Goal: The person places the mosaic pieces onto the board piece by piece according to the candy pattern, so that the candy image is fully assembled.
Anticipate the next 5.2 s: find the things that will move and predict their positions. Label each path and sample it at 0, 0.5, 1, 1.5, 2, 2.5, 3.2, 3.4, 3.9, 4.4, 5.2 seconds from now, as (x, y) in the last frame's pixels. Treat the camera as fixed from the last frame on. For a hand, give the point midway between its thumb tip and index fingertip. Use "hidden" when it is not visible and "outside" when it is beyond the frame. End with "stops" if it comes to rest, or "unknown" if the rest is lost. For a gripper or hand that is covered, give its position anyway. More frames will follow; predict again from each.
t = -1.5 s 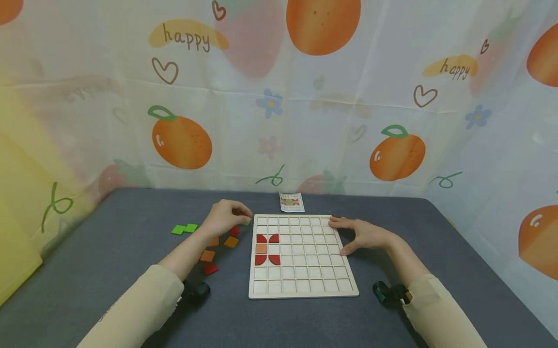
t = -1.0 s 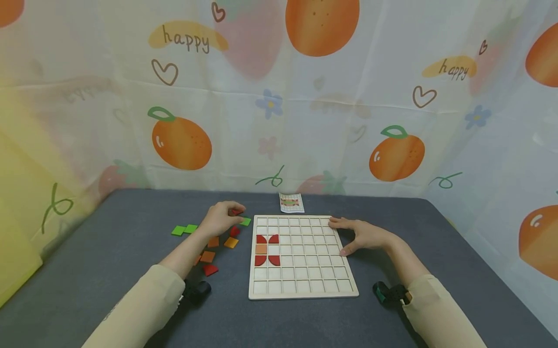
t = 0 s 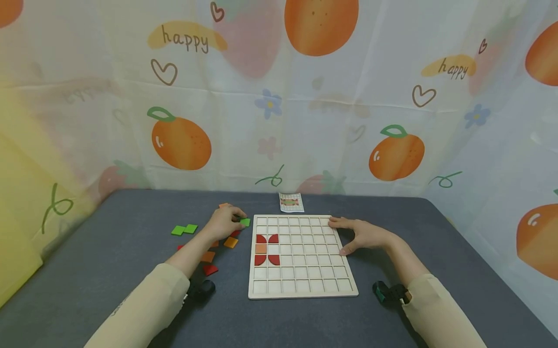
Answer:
bright green square tile: (245, 222) (244, 222) (248, 222) (262, 225) (273, 239) (274, 246) stops
left hand: (242, 222) (240, 221) (243, 219) (257, 222) (268, 235) (269, 241) (269, 246) (269, 245) (258, 230) (226, 211) (193, 223)

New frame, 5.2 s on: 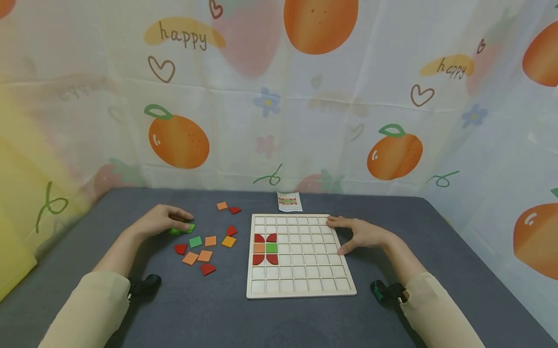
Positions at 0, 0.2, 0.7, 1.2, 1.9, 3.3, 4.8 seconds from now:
bright green square tile: (190, 228) (190, 228) (188, 228) (188, 228) (203, 223) (276, 241) (284, 248)
left hand: (190, 222) (190, 224) (188, 227) (187, 227) (202, 222) (271, 237) (279, 243)

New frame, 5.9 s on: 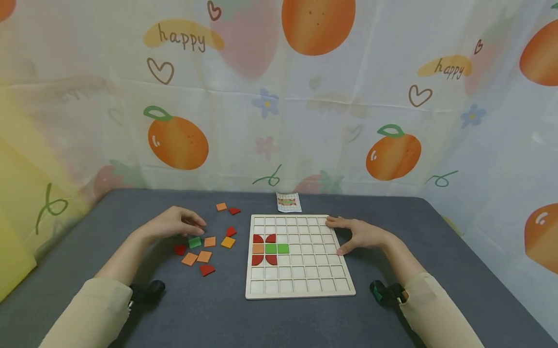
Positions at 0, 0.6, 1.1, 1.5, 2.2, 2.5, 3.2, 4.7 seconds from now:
teal green square tile: (194, 243) (197, 242) (197, 240) (197, 239) (210, 231) (225, 233) (267, 238) (296, 248)
left hand: (202, 228) (195, 242) (195, 241) (196, 239) (209, 231) (223, 232) (262, 236) (291, 245)

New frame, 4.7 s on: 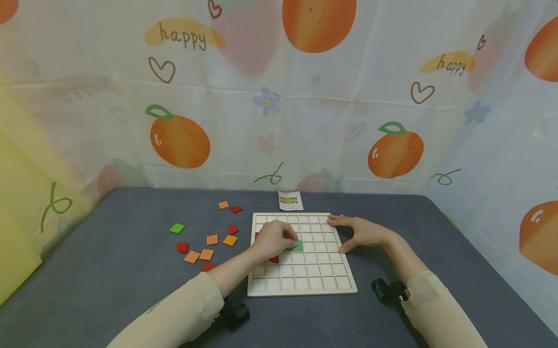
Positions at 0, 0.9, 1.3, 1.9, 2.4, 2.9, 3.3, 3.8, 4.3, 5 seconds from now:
bright green square tile: (177, 228) (177, 228) (177, 228) (177, 228) (177, 228) (177, 229) (174, 228) (188, 223) (220, 221) (275, 239)
left hand: (293, 243) (286, 233) (238, 214) (182, 213) (175, 224) (176, 228) (173, 228) (185, 223) (218, 219) (272, 237)

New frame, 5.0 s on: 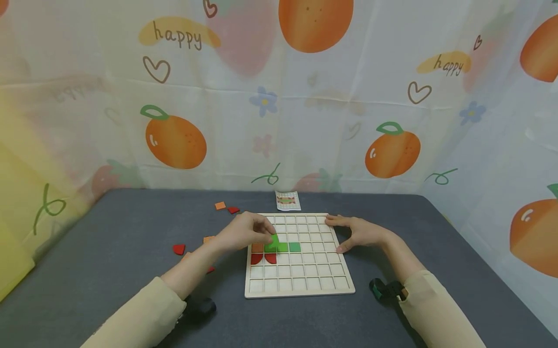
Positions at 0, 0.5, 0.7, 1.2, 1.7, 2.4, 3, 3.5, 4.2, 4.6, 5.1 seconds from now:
bright green square tile: (273, 241) (301, 242) (305, 241) (307, 246) stops
left hand: (269, 238) (297, 239) (300, 239) (303, 243) (303, 244) (291, 224) (254, 211) (236, 212) (206, 233) (208, 238) (205, 241)

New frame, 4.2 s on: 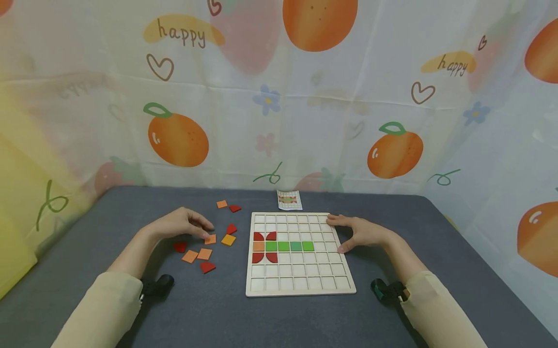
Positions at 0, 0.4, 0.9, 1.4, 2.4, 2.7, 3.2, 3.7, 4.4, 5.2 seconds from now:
orange square tile: (210, 239) (210, 239) (210, 238) (210, 237) (251, 240) (268, 244) (284, 250) (285, 254) stops
left hand: (208, 232) (210, 237) (207, 240) (210, 233) (251, 236) (267, 240) (281, 247) (283, 250) (282, 255) (265, 242)

